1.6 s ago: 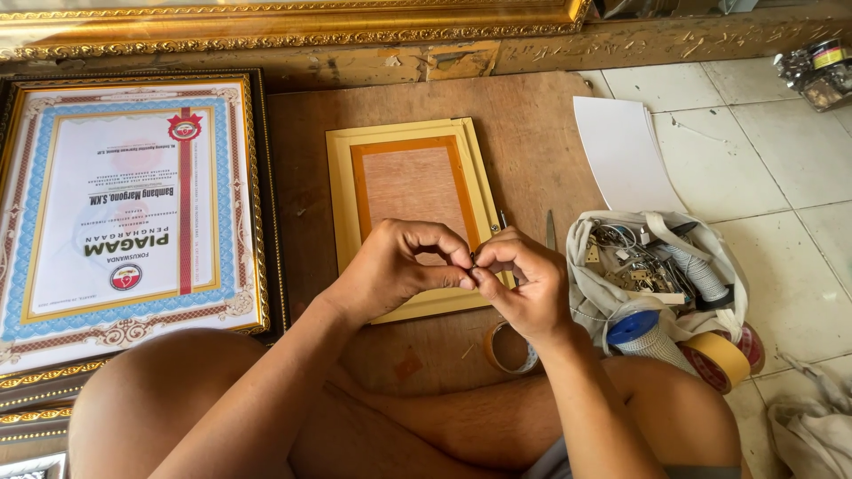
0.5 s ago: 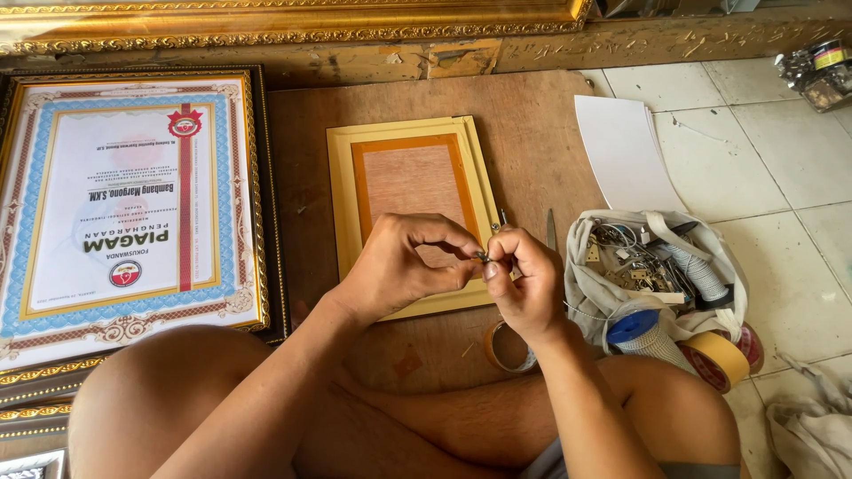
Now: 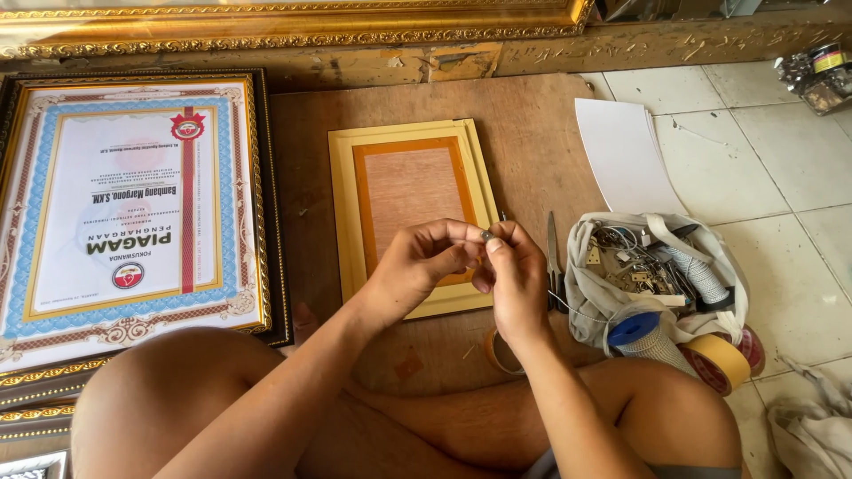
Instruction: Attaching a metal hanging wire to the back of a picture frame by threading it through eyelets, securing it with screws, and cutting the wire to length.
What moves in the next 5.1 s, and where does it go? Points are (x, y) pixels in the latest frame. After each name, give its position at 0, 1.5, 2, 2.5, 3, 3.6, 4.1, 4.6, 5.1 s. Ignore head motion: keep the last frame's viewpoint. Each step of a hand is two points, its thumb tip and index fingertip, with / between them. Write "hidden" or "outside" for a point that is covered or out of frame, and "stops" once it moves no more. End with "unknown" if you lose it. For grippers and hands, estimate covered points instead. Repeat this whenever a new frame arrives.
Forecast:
small cream picture frame: (414, 217) (414, 217) (414, 217) (414, 217) (414, 217) (414, 217) (414, 217) (414, 217) (441, 228)
left hand: (481, 254)/(492, 242) (610, 281)/(606, 274) (608, 254)/(620, 255) (611, 264)/(617, 262) (613, 264)/(621, 260) (615, 265)/(621, 260) (614, 262)/(621, 251) (421, 226)/(418, 220) (410, 266)/(386, 265)
right hand: (492, 241)/(485, 246) (650, 256)/(642, 249) (647, 255)/(636, 247) (648, 277)/(644, 283) (636, 272)/(637, 273) (657, 277)/(651, 268) (632, 270)/(635, 272) (546, 263)/(539, 272) (535, 266)/(530, 254)

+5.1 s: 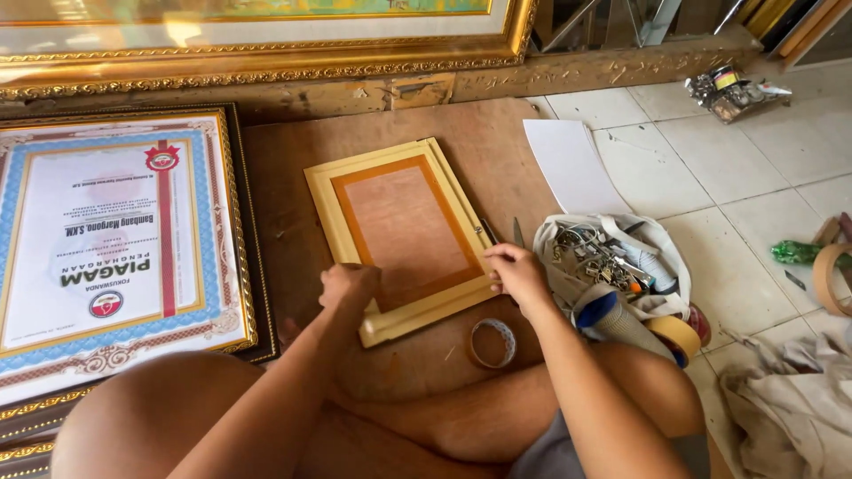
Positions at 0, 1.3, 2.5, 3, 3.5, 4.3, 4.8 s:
small cream picture frame: (402, 236) (421, 226) stops
red and black screwdriver: (517, 224) (517, 224) (481, 267) (522, 240) (411, 299) (367, 276) (368, 280)
small metal eyelet hanger: hidden (435, 251) hidden hidden hidden (382, 271) (383, 271)
left hand: (374, 275)/(350, 277) (430, 258)/(434, 250) (409, 251)/(409, 249) (397, 245)/(397, 240) (372, 261)/(353, 255) (381, 274)/(371, 266) (380, 273)/(377, 269)
right hand: (490, 264)/(484, 254) (434, 255)/(439, 249) (497, 243)/(510, 250) (524, 238)/(525, 231) (449, 320)/(438, 286) (423, 275)/(412, 261) (424, 277)/(413, 262)

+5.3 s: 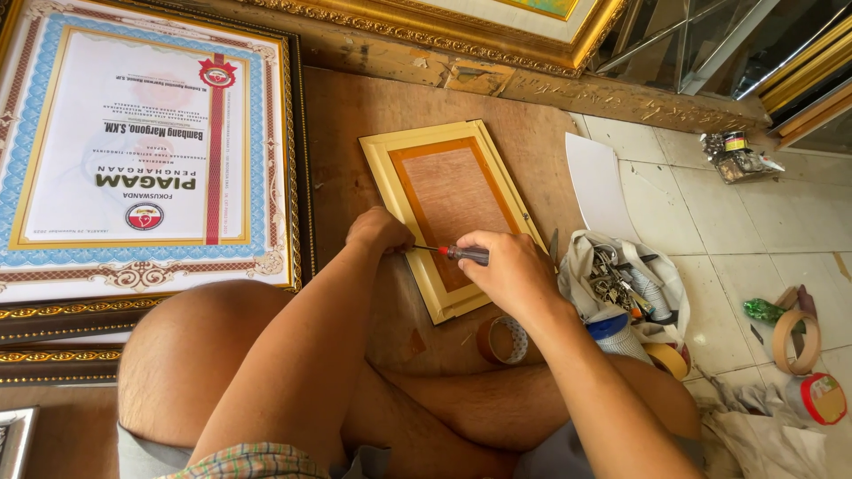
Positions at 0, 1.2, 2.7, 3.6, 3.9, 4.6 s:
red and black screwdriver: (449, 251) (433, 234) stops
right hand: (470, 263)/(459, 247) (453, 230)/(434, 226) (436, 229)/(436, 234) (461, 218)/(431, 226) (420, 214)/(448, 216) (458, 223)/(423, 220)

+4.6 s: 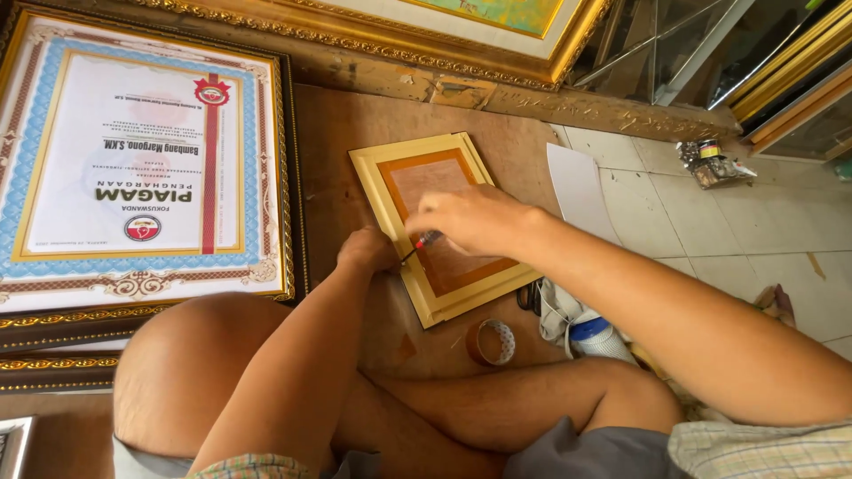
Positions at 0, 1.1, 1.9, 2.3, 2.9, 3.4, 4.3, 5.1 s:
left hand: (389, 267)/(379, 258) (393, 256)/(396, 256) stops
right hand: (450, 232)/(416, 230) (449, 233)/(426, 241) (410, 236)/(434, 244) (412, 239)/(403, 226) (434, 245)/(447, 255) (426, 221)/(451, 234) (423, 236)/(440, 244) (432, 239)/(431, 228)

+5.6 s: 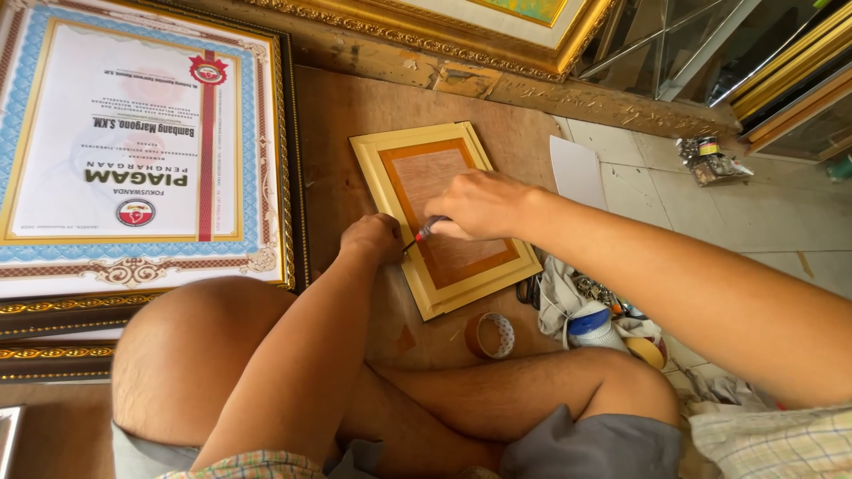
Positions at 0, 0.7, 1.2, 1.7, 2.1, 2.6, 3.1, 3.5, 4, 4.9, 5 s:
right hand: (437, 225)/(441, 222) (418, 224)/(428, 189) (417, 217)/(434, 204) (417, 217)/(432, 198) (424, 211)/(426, 224) (422, 231)/(422, 231) (431, 235)/(428, 230) (421, 209)/(390, 195) (411, 220)/(421, 215) (414, 226)/(414, 232) (408, 233)/(401, 233)

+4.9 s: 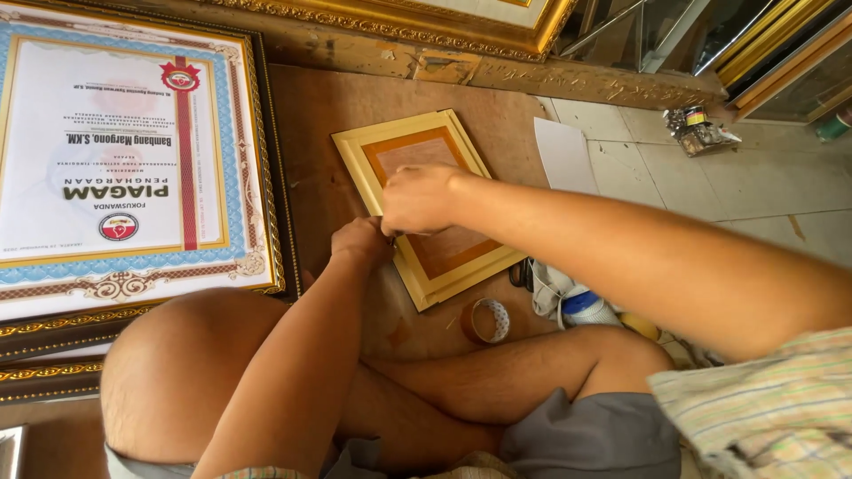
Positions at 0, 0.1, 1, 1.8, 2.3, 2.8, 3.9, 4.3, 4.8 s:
small cream picture frame: (431, 204) (431, 204) (431, 204) (447, 203) (450, 208) (436, 201) (439, 212) stops
red and black screwdriver: (395, 234) (396, 233) (404, 227) (503, 223) (501, 228) (490, 231) (520, 259) stops
small metal eyelet hanger: hidden hidden (387, 244) hidden hidden hidden (367, 229) stops
white cord on blue spool: (587, 310) (587, 310) (587, 310) (587, 310) (587, 310) (587, 310) (603, 325) (602, 327) (634, 308)
left hand: (384, 245)/(383, 240) (387, 247)/(383, 245) (374, 234)/(372, 239) (380, 244)/(377, 244) (375, 241)/(378, 246) (348, 221)/(346, 219) (533, 318)/(528, 307) (603, 280)/(582, 281) (414, 122)/(409, 152)
right hand: (403, 220)/(403, 226) (397, 227)/(391, 228) (414, 222)/(416, 220) (513, 236)/(511, 245) (513, 245)/(516, 251) (504, 251)/(504, 258) (586, 268)/(585, 259) (603, 258)/(570, 268) (618, 245)/(610, 251)

